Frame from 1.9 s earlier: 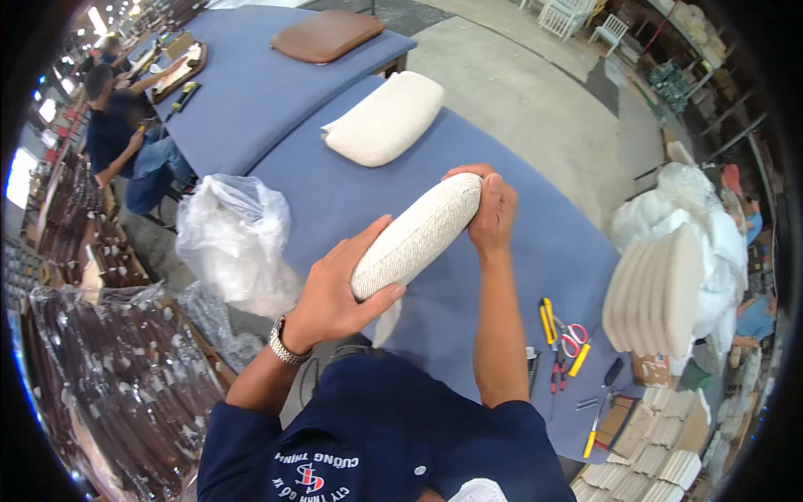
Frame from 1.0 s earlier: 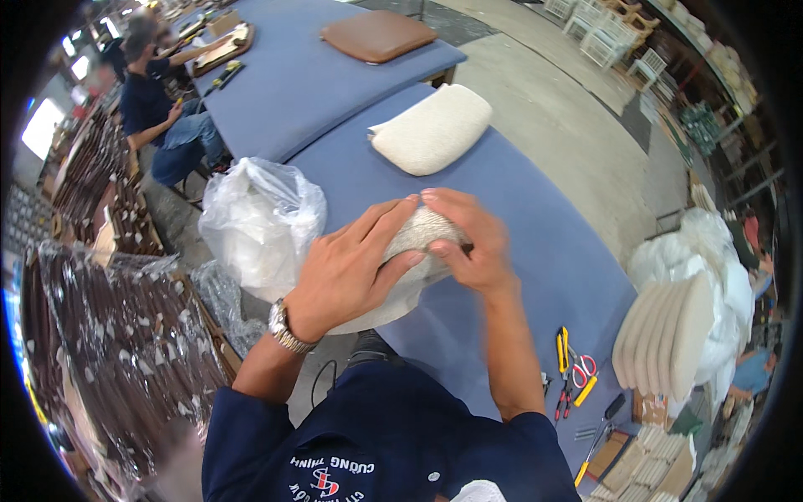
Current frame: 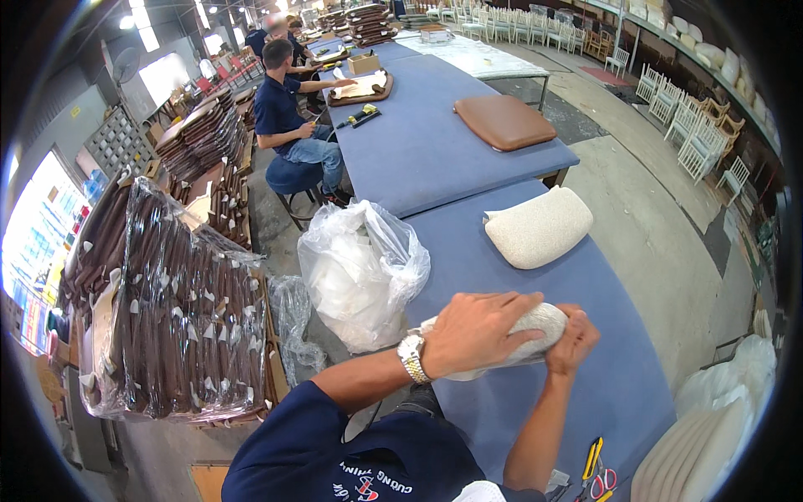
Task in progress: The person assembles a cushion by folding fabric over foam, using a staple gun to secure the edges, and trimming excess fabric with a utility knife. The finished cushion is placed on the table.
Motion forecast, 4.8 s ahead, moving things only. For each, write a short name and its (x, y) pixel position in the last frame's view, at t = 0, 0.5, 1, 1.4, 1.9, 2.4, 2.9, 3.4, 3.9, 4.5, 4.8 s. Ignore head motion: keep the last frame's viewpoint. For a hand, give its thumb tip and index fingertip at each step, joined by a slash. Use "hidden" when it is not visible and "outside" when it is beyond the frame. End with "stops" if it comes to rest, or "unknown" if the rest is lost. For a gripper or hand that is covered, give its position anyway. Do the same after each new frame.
beige fabric-covered cushion with foam and plywood core: (517, 339) (520, 369) (508, 379) (508, 375) (477, 365) (488, 396) (491, 398) (481, 397) (475, 383) (479, 393) (485, 395)
left hand: (535, 338)/(534, 297) (458, 388)/(459, 380) (493, 348)/(482, 348) (499, 341)/(490, 334) (486, 337)/(480, 341) (513, 376)/(495, 380) (514, 372)/(495, 368) (467, 374)/(448, 373) (471, 362)/(454, 366) (465, 378)/(466, 375) (468, 378)/(471, 374)
right hand: (573, 312)/(553, 310) (502, 402)/(516, 387) (519, 409)/(530, 413) (519, 387)/(529, 389) (464, 386)/(480, 390) (580, 375)/(569, 379) (571, 380)/(558, 383) (577, 382)/(563, 384) (533, 371)/(529, 370) (528, 380)/(518, 380) (528, 381)/(524, 379)

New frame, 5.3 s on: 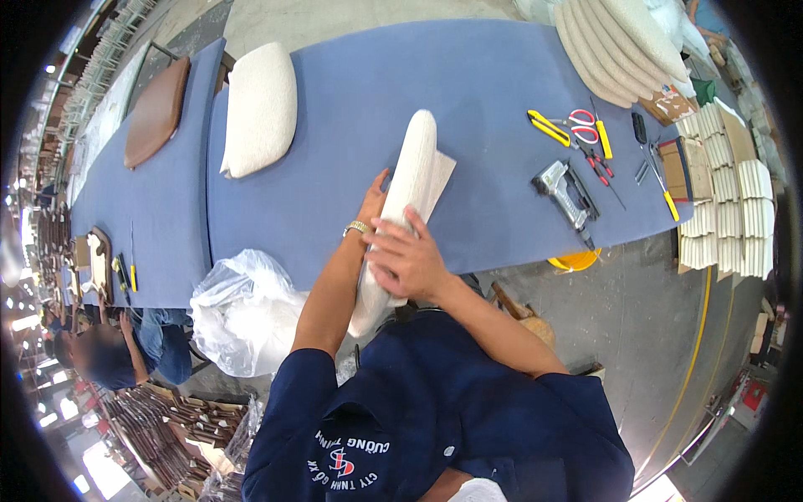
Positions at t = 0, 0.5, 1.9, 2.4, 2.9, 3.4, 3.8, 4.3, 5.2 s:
beige fabric-covered cushion with foam and plywood core: (404, 216) (405, 220) (428, 186) (458, 192) (320, 294) (307, 291) (372, 228) (461, 198) (454, 170)
left hand: (396, 183)/(386, 171) (408, 163)/(382, 148) (404, 121)/(407, 138) (418, 116)/(417, 103) (304, 309)/(276, 208) (211, 253)/(198, 207) (301, 165)/(321, 142) (432, 100)/(426, 87) (444, 64)/(450, 93)
right hand: (375, 266)/(372, 258) (416, 123)/(413, 144) (465, 113)/(429, 104) (507, 122)/(475, 85) (386, 269)/(378, 236) (297, 269)/(271, 228) (340, 138)/(341, 124) (456, 98)/(457, 98) (448, 98)/(448, 89)

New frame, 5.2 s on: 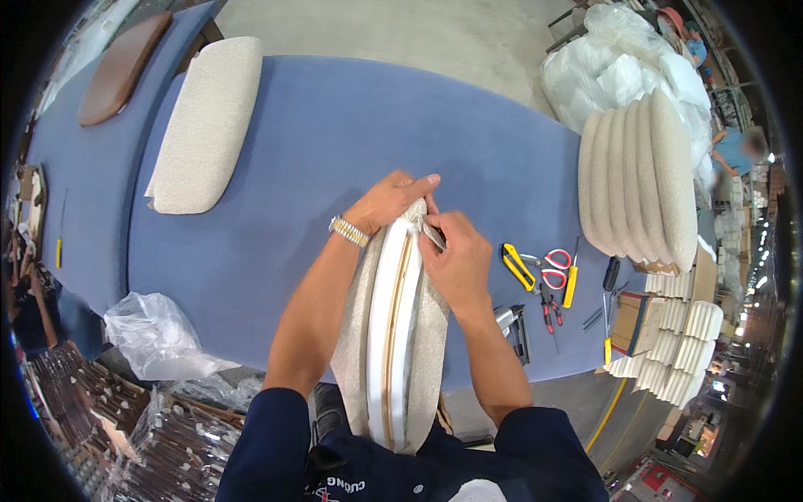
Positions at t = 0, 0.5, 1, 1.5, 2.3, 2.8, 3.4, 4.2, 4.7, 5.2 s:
beige fabric-covered cushion with foam and plywood core: (394, 326) (397, 316) (396, 320) (388, 321) (400, 319) (405, 313) (399, 326) (374, 319) (360, 318) (355, 302)
scrap of white padding: hidden hidden hidden hidden hidden (357, 350) (439, 280) (427, 210) (613, 274) (706, 304)
left hand: (439, 179)/(430, 214) (412, 167)/(426, 200) (409, 179)/(420, 189) (422, 190)/(416, 200) (425, 181)/(423, 197) (433, 178)/(430, 200) (431, 174)/(432, 194) (387, 263)/(360, 198) (361, 247)/(343, 188) (336, 231)/(304, 184)
right hand: (423, 232)/(429, 222) (423, 207)/(425, 200) (432, 224)/(434, 226) (424, 206)/(429, 207) (420, 188)/(431, 188) (386, 339)/(402, 332) (441, 280)/(445, 264) (462, 196)/(457, 191) (607, 288)/(622, 272) (706, 309)/(717, 305)

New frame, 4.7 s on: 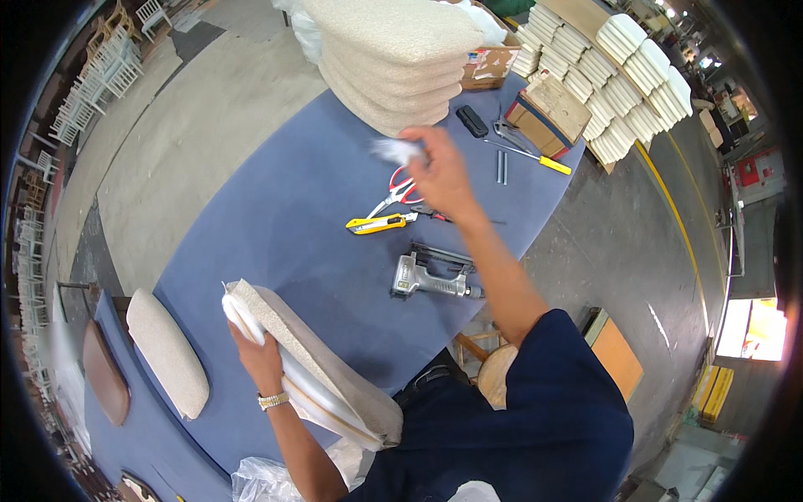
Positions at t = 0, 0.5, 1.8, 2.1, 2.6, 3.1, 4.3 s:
beige fabric-covered cushion with foam and plywood core: (314, 366) (308, 359) (324, 321) (319, 336) (281, 356) (275, 356) (276, 337)
scrap of white padding: (397, 151) (536, 31) hidden hidden hidden hidden hidden
left hand: (265, 333)/(227, 317) (251, 337)/(217, 333) (288, 294)/(247, 284) (282, 303)/(242, 288) (225, 294)/(217, 279) (222, 295)/(217, 279) (237, 292)/(242, 290)
right hand: (410, 163)/(399, 140) (542, 34)/(545, 16) (326, 196)/(319, 188) (246, 268)/(248, 250) (234, 285)/(233, 277) (236, 287)/(228, 276) (241, 267)/(239, 260)

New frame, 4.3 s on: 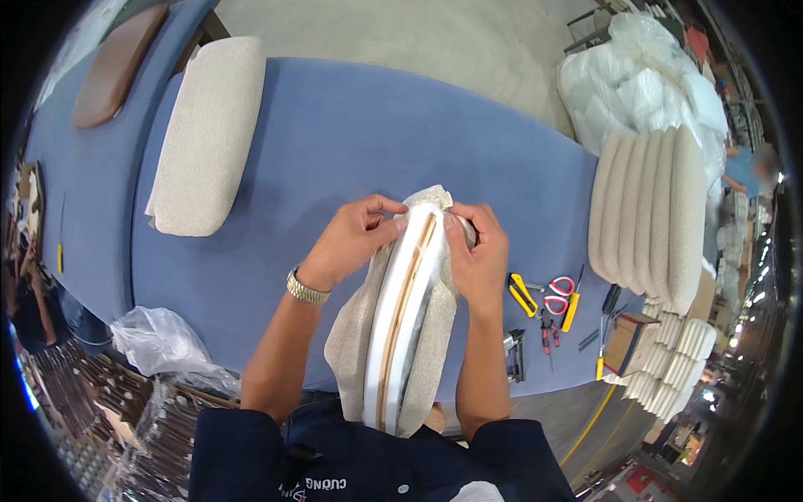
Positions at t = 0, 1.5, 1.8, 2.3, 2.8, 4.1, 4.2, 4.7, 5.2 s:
beige fabric-covered cushion with foam and plywood core: (399, 314) (392, 309) (398, 318) (400, 310) (383, 282) (388, 278) (391, 281) (398, 282) (389, 283)
left hand: (403, 220)/(399, 214) (423, 197)/(429, 176) (427, 201)/(427, 194) (417, 216)/(416, 212) (384, 213)/(408, 195) (435, 134)/(437, 172) (465, 153)/(451, 200) (460, 153)/(457, 203) (433, 171)/(450, 174)
right hand: (449, 217)/(449, 203) (441, 204)/(443, 202) (445, 210)/(447, 210) (431, 229)/(435, 221) (393, 253)/(392, 231) (429, 225)/(434, 214) (436, 219)/(439, 210) (448, 199)/(452, 198) (435, 238)/(436, 214)

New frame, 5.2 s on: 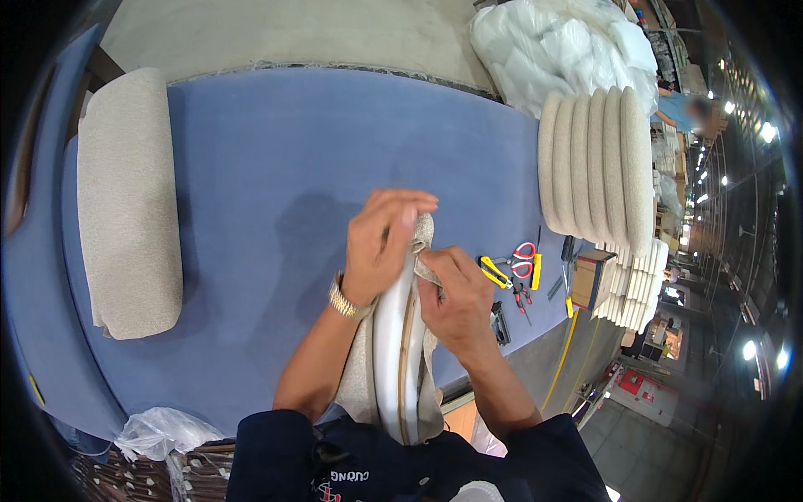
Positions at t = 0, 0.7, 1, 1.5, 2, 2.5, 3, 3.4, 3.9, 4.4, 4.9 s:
beige fabric-covered cushion with foam and plywood core: (397, 336) (403, 322) (391, 322) (391, 326) (390, 319) (396, 319) (389, 333) (391, 336) (394, 332) (384, 324) (385, 317)
silver pneumatic staple gun: (499, 325) (499, 325) (499, 325) (499, 325) (499, 325) (499, 325) (499, 325) (488, 322) (511, 290) (431, 283) (403, 279)
left hand: (410, 210)/(424, 205) (396, 249)/(395, 254) (374, 259)/(372, 266) (381, 276)/(385, 275) (365, 249)/(380, 226) (385, 248)/(409, 214) (375, 248)/(398, 201) (380, 250)/(407, 197) (389, 255)/(417, 202) (385, 259)/(416, 205) (394, 257)/(423, 203)
right hand: (423, 274)/(422, 253) (421, 277)/(423, 260) (400, 302)/(391, 283) (419, 251)/(420, 211) (385, 251)/(389, 206) (429, 290)/(427, 262) (487, 340)/(463, 339) (474, 341)/(497, 315) (483, 307)/(488, 271) (468, 326)/(465, 263) (466, 331)/(461, 271)

